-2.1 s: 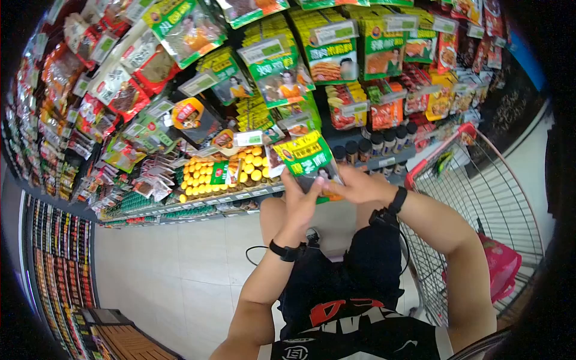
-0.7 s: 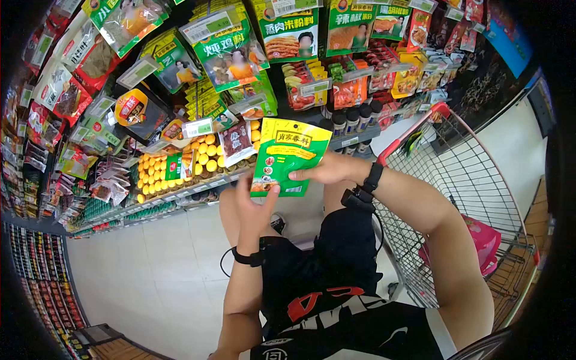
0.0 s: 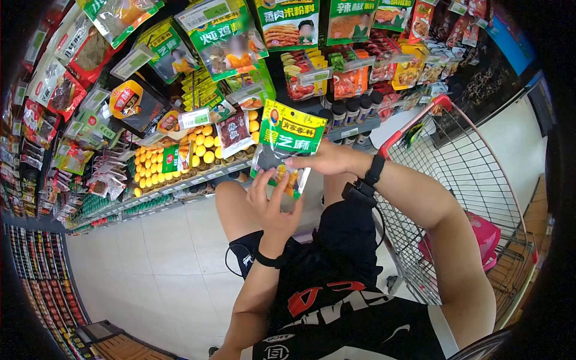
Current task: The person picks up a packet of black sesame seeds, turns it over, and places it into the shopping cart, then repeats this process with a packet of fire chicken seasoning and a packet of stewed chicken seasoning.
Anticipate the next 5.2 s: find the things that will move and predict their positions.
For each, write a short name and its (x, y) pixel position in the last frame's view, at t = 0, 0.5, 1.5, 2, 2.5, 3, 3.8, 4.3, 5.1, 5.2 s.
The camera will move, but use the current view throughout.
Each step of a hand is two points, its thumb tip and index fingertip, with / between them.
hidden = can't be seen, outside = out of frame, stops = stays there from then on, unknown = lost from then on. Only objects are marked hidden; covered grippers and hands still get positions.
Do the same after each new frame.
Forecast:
green and yellow black sesame packet: (286, 147) (285, 170) (292, 171) (435, 75) (435, 152) (428, 138) (426, 134) (426, 136) (416, 133) (416, 133)
left hand: (294, 195)/(286, 178) (284, 188)/(280, 176) (276, 203)/(268, 197) (250, 209)/(250, 212) (258, 200)/(259, 203) (237, 214)/(237, 219) (232, 216)/(233, 220) (233, 215)/(235, 218) (218, 213)/(233, 222) (216, 211)/(233, 218)
right hand: (287, 166)/(278, 155) (288, 179)/(281, 167) (293, 166)/(292, 171) (472, 77)/(454, 65) (448, 145)/(441, 146) (437, 136)/(434, 134) (434, 130)/(429, 130) (435, 127)/(431, 129) (418, 128)/(419, 138) (407, 134)/(406, 138)

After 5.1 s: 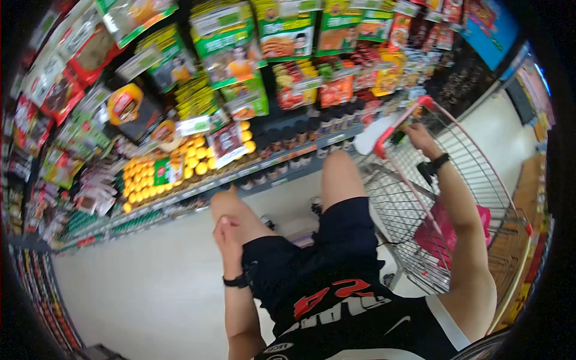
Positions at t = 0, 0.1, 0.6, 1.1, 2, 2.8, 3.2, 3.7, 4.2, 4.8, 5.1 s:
green and yellow black sesame packet: (171, 61) (171, 61) (171, 61) (171, 61) (167, 55) (178, 83) (170, 118) (303, 176) (299, 183) (285, 185) (284, 190)
left hand: (223, 218)/(236, 226) (221, 215)/(237, 222) (231, 191)/(230, 191) (192, 114)/(196, 119) (190, 59)/(150, 75) (186, 80)/(183, 85) (185, 130)/(176, 124) (323, 195)/(298, 176) (316, 212)/(313, 204) (310, 208)/(304, 200) (310, 206)/(304, 196)
right hand: (402, 127)/(403, 136) (393, 131)/(392, 136) (451, 295)/(431, 332) (485, 269)/(481, 282) (318, 174)/(312, 164) (313, 178)/(318, 174) (308, 179)/(314, 171) (311, 187)/(310, 176) (311, 187)/(306, 182) (310, 181)/(307, 175) (311, 189)/(314, 182)

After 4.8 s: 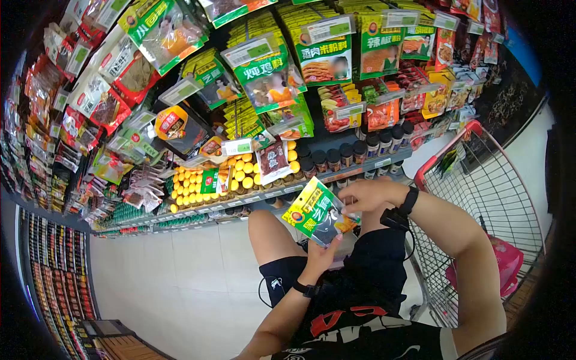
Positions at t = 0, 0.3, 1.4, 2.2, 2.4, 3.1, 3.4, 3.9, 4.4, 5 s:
green and yellow black sesame packet: (319, 213) (316, 217) (335, 210) (334, 210) (334, 211) (330, 218) (341, 221) (343, 212) (336, 221) (338, 155)
left hand: (340, 237)/(336, 229) (339, 236)/(336, 225) (322, 227)/(310, 213) (326, 232)/(320, 222) (328, 232)/(320, 220) (322, 236)/(320, 231) (328, 238)/(329, 232) (329, 239)/(336, 228) (334, 238)/(331, 222) (320, 233)/(322, 232)
right hand: (343, 213)/(341, 205) (342, 221)/(347, 213) (341, 204)/(344, 196) (345, 192)/(353, 190) (345, 195)/(352, 191) (338, 183)/(344, 195) (341, 195)/(343, 202) (345, 197)/(333, 185) (345, 202)/(341, 200) (366, 145)/(357, 142)

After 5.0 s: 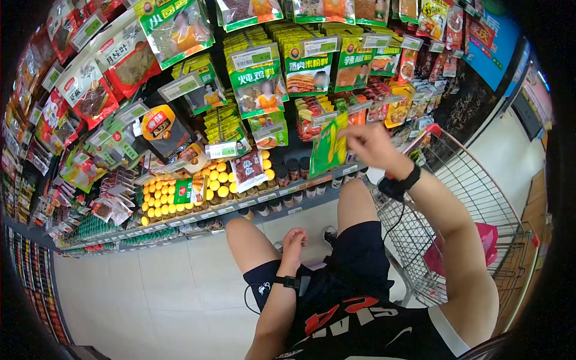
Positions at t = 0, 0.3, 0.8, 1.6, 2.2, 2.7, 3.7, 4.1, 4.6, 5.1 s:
green and yellow black sesame packet: (329, 145) (409, 109) (435, 160) (438, 183) (428, 172) (418, 165) (415, 164) stops
left hand: (303, 231)/(305, 231) (314, 232)/(315, 232) (320, 231)/(320, 231) stops
right hand: (351, 137)/(343, 136) (436, 92)/(424, 88) (446, 147)/(442, 144) (445, 176)/(449, 176) (438, 168)/(435, 170) (430, 158)/(426, 162) (424, 160)/(422, 162) (423, 157)/(422, 160) (424, 157)/(423, 156) (434, 130)/(429, 137)

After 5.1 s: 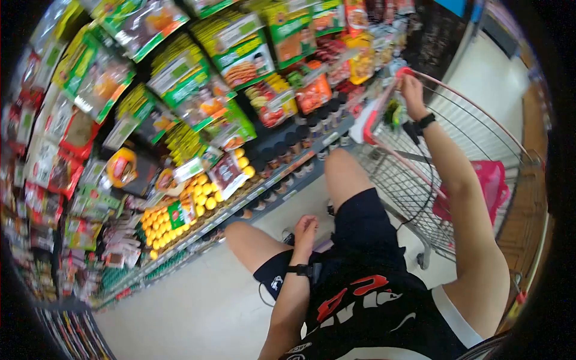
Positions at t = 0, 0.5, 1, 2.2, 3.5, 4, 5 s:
green and yellow black sesame packet: (151, 115) (151, 115) (148, 116) (144, 153) (278, 205) (296, 198) (295, 207)
left hand: (315, 220)/(317, 218) (238, 204)/(237, 203) (165, 120)/(145, 126) (159, 146)/(151, 150) (297, 211)/(288, 202) (301, 214)/(306, 210) (295, 216)/(297, 211)
right hand: (404, 74)/(401, 83) (294, 210)/(296, 209) (313, 194)/(310, 186) (318, 194)/(305, 184) (294, 194)/(303, 191) (302, 195)/(297, 184) (295, 189)/(296, 197)

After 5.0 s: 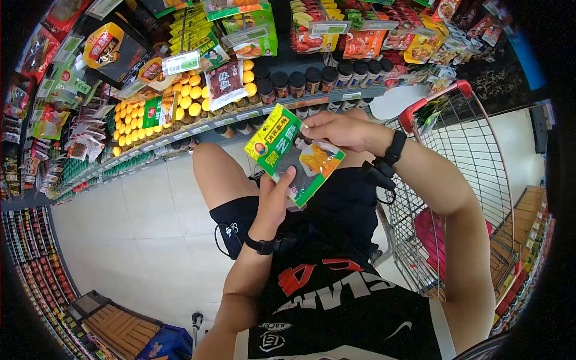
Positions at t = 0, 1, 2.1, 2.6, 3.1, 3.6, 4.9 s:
green and yellow black sesame packet: (293, 155) (285, 156) (272, 144) (292, 146) (285, 158) (284, 157) (269, 144)
left hand: (290, 166)/(295, 161) (271, 166)/(279, 159) (292, 178)/(291, 180) (309, 183)/(305, 175) (284, 171)/(284, 164) (294, 173)/(290, 162) (288, 170)/(287, 166)
right hand: (303, 135)/(299, 144) (295, 136)/(287, 141) (291, 154)/(290, 159) (295, 126)/(284, 126) (297, 167)/(294, 161) (290, 150)/(295, 158) (292, 154)/(297, 156)

